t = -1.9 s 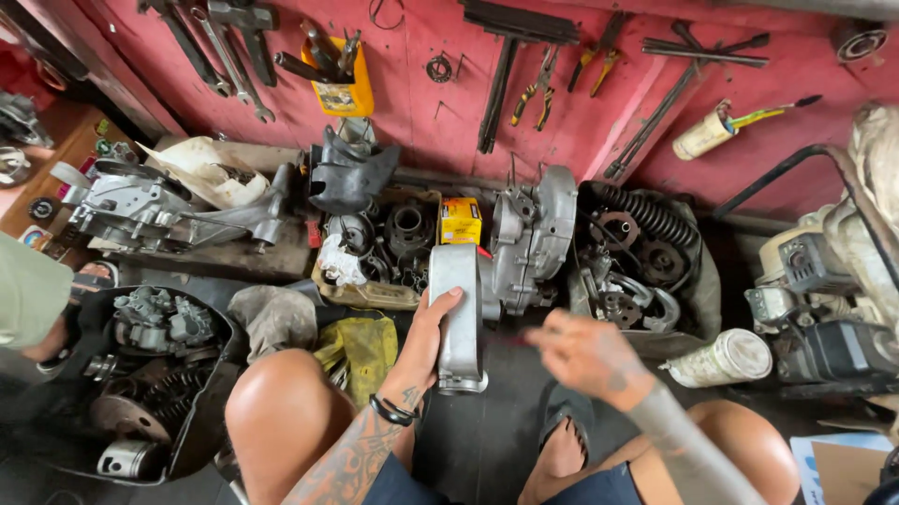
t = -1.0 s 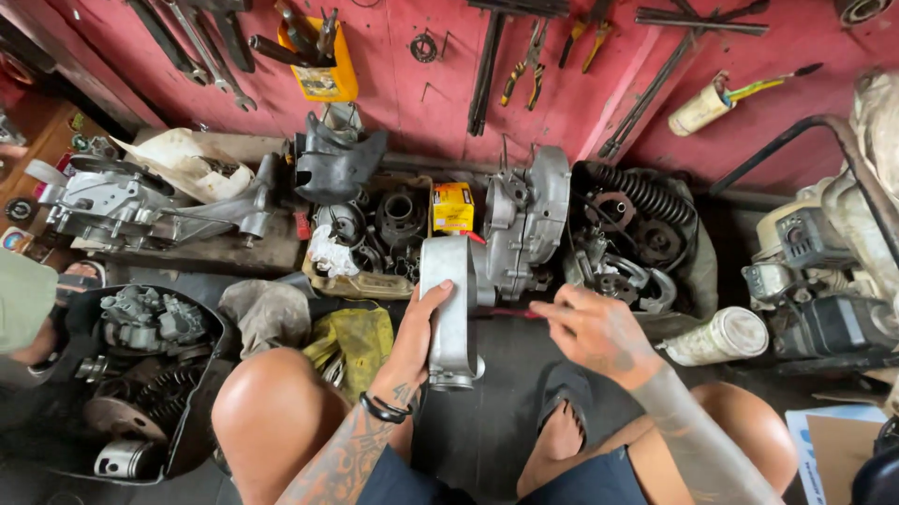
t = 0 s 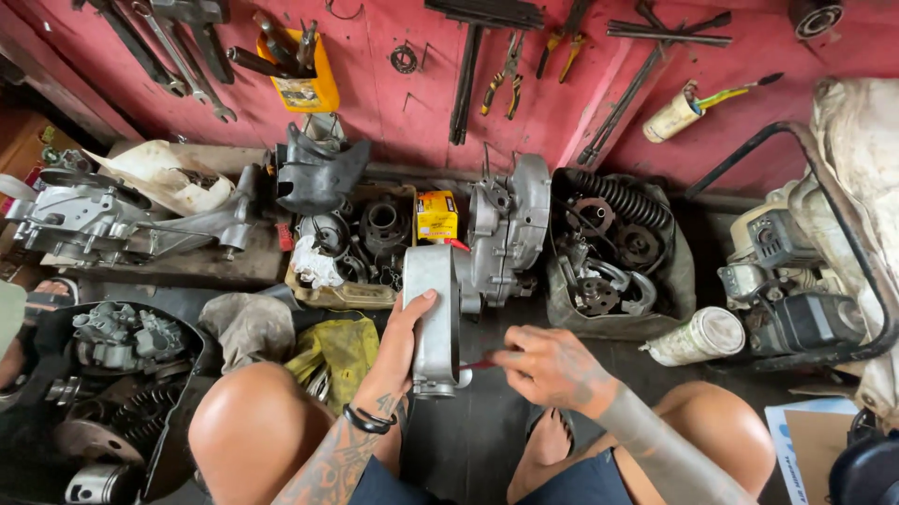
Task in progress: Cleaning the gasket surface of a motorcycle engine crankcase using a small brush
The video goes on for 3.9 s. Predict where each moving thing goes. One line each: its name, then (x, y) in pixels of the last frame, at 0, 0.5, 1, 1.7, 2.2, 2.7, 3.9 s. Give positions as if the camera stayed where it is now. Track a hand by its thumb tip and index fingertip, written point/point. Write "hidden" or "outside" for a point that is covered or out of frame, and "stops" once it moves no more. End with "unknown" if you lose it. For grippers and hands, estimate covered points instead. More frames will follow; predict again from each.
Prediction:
small red brush: (489, 365) (497, 337) (506, 321) (495, 353) (512, 317) (495, 350) (502, 317)
right hand: (511, 356)/(504, 356) (522, 344)/(517, 345) (526, 337)/(521, 338) (515, 357)/(511, 357) (535, 328)/(523, 326) (509, 350)/(507, 348) (520, 335)/(518, 331)

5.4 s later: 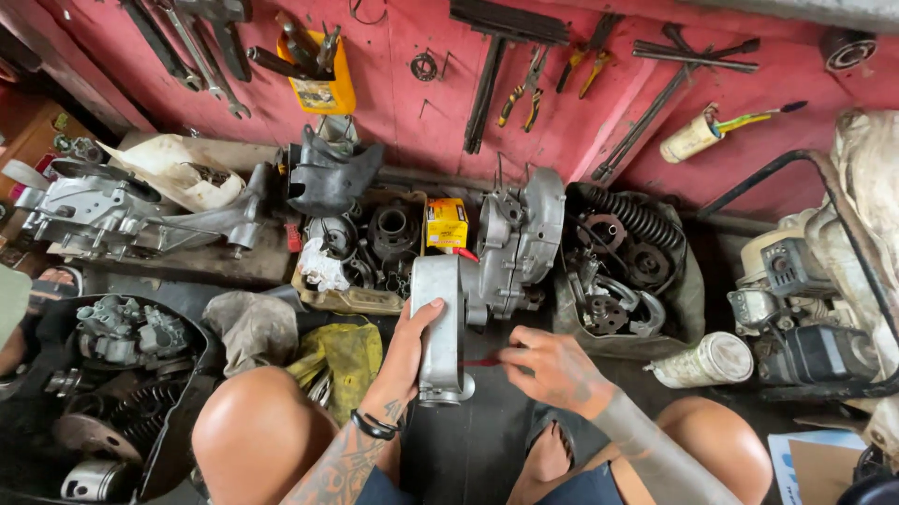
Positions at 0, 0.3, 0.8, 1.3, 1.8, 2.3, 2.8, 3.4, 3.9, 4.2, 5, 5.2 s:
small red brush: (494, 362) (496, 365) (518, 327) (511, 349) (497, 378) (518, 346) (520, 336) (525, 328) (510, 362) (523, 334) (513, 355) (499, 384)
right hand: (509, 357)/(512, 358) (512, 362)/(514, 362) (530, 339)/(533, 343) (529, 353)/(526, 350) (519, 371)/(520, 372) (533, 357)/(534, 359) (537, 351)/(536, 348) (539, 344)/(548, 352) (526, 358)/(525, 359) (545, 339)/(545, 340) (529, 359)/(532, 358) (514, 378)/(522, 380)

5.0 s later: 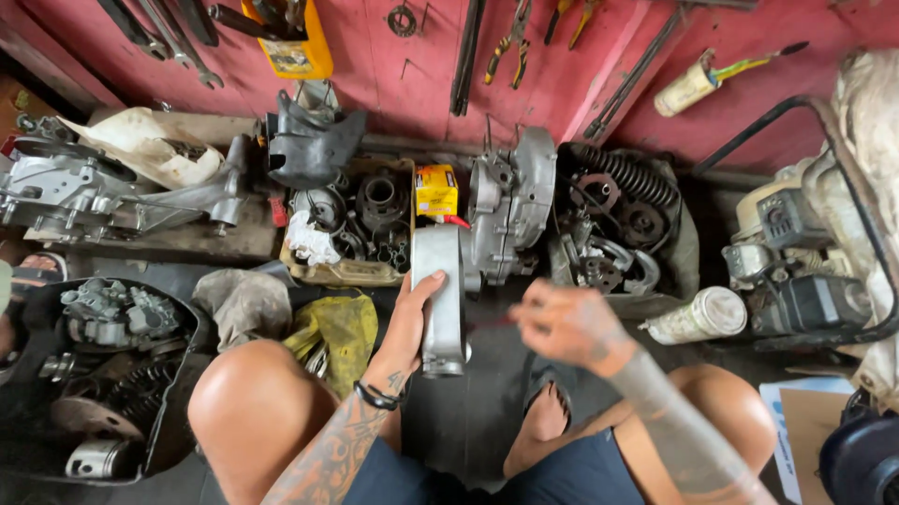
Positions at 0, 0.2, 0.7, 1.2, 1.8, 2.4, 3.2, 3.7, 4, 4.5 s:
silver metal engine housing: (440, 299) (440, 295) (438, 295) (437, 299) (441, 300) (458, 319) (472, 334) stops
small red brush: (504, 320) (490, 349) (498, 332) (515, 304) (513, 303) (517, 297) (526, 278) (537, 260) (538, 258) (530, 270)
left hand: (456, 266)/(431, 255) (455, 264)/(432, 249) (450, 270)/(432, 248) (443, 270)/(430, 258) (447, 269)/(433, 258) (457, 269)/(450, 281) (465, 279)/(496, 311) (459, 276)/(495, 306) (458, 269)/(499, 304) (454, 277)/(484, 312)
right hand: (521, 323)/(524, 322) (506, 342)/(514, 344) (511, 334)/(512, 332) (525, 314)/(532, 318) (529, 310)/(529, 311) (536, 287)/(538, 288) (542, 265)/(546, 271) (549, 251)/(556, 262) (551, 255)/(555, 259) (542, 273)/(543, 271)

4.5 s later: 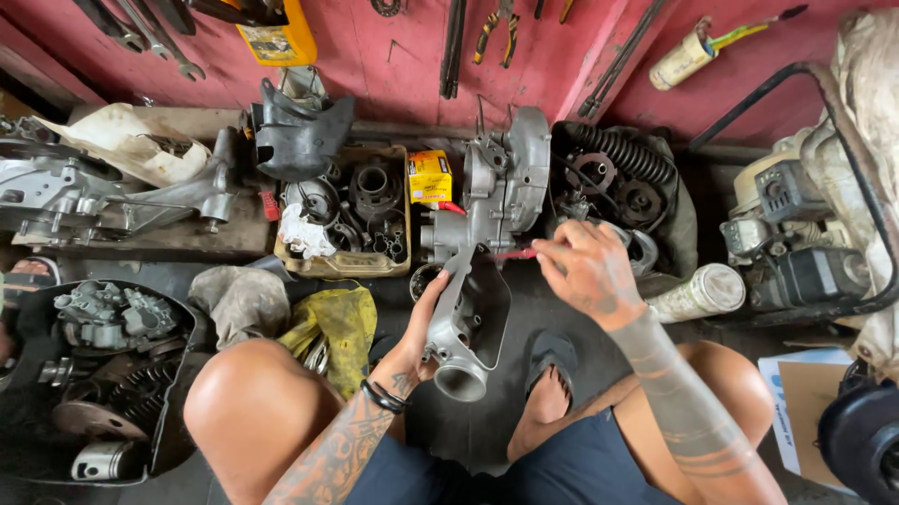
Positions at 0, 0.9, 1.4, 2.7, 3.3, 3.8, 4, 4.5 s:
silver metal engine housing: (469, 320) (467, 319) (468, 321) (465, 318) (462, 319) (451, 303) (446, 302) (441, 300)
small red brush: (524, 254) (514, 269) (519, 264) (522, 247) (520, 248) (512, 269) (520, 264) (521, 270)
left hand: (448, 265)/(480, 299) (451, 263)/(478, 291) (451, 264)/(477, 291) (442, 281)/(470, 299) (447, 294)/(457, 289) (434, 249)/(455, 275) (430, 246)/(444, 271) (437, 250)/(438, 263)
right hand: (536, 257)/(537, 255) (524, 259)/(528, 264) (533, 258)/(530, 260) (533, 244)/(535, 246) (541, 246)/(538, 243) (533, 269)/(528, 264) (539, 274)/(533, 270) (538, 279)/(532, 277)

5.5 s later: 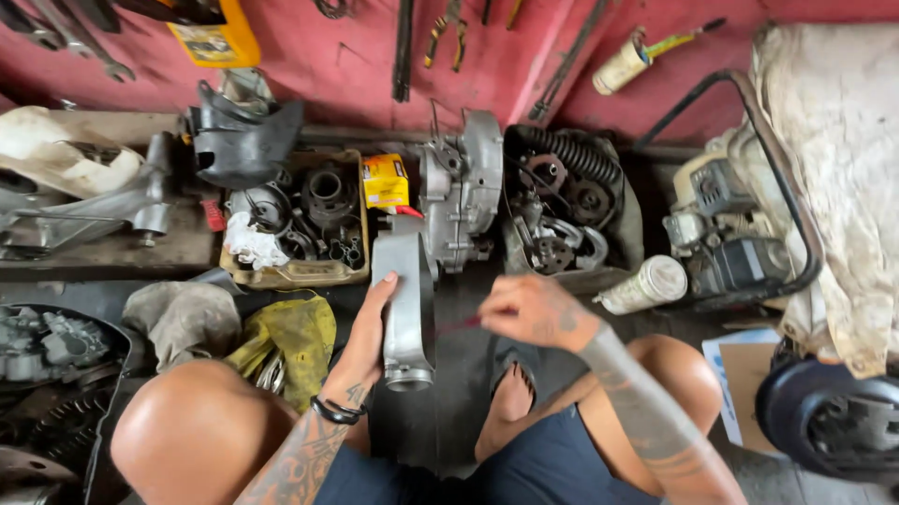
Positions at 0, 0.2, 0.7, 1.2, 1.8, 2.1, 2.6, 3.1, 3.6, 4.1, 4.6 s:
small red brush: (469, 323) (470, 320) (484, 289) (475, 305) (476, 302) (476, 298) (474, 319) (470, 338) (463, 340) (461, 346) (463, 331)
left hand: (410, 260)/(396, 264) (413, 259)/(395, 264) (411, 260)/(396, 263) (411, 265)/(396, 269) (404, 271)/(399, 272) (397, 282)/(393, 284) (403, 273)/(396, 276) (403, 258)/(389, 264) (394, 261)/(383, 256) stops
right hand: (485, 310)/(487, 310) (484, 318)/(484, 317) (494, 300)/(492, 302) (491, 309)/(490, 306) (491, 308)/(489, 304) (489, 311)/(489, 310) (489, 313)/(486, 311) (485, 326)/(488, 326) (475, 334)/(478, 336) (473, 341)/(477, 342) (480, 328)/(479, 329)

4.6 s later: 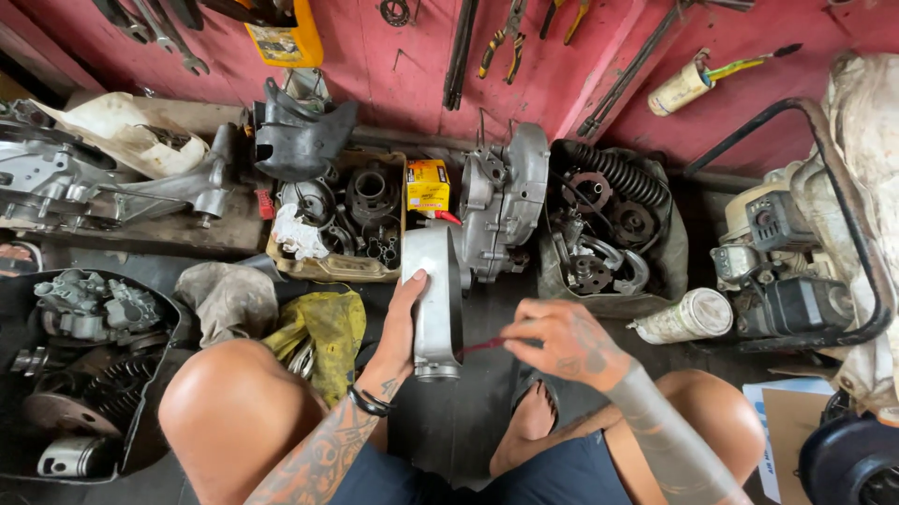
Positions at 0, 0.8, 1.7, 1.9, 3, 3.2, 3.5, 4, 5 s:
silver metal engine housing: (433, 302) (431, 313) (430, 308) (432, 312) (439, 310) (437, 315) (441, 314) stops
small red brush: (493, 342) (506, 321) (497, 345) (513, 316) (512, 307) (491, 353) (493, 349) (522, 306) (507, 326)
left hand: (435, 263)/(421, 258) (431, 268)/(427, 266) (426, 263)/(429, 271) (424, 264)/(430, 272) (440, 262)/(434, 276) (444, 263)/(437, 276) (445, 270)/(431, 277) (446, 268)/(440, 277) (445, 268)/(439, 279)
right hand: (511, 342)/(510, 343) (517, 323)/(515, 317) (517, 335)/(512, 331) (524, 322)/(519, 317) (523, 314)/(525, 310) (505, 341)/(510, 336) (507, 338)/(511, 334) (525, 314)/(529, 310) (512, 331)/(516, 328)

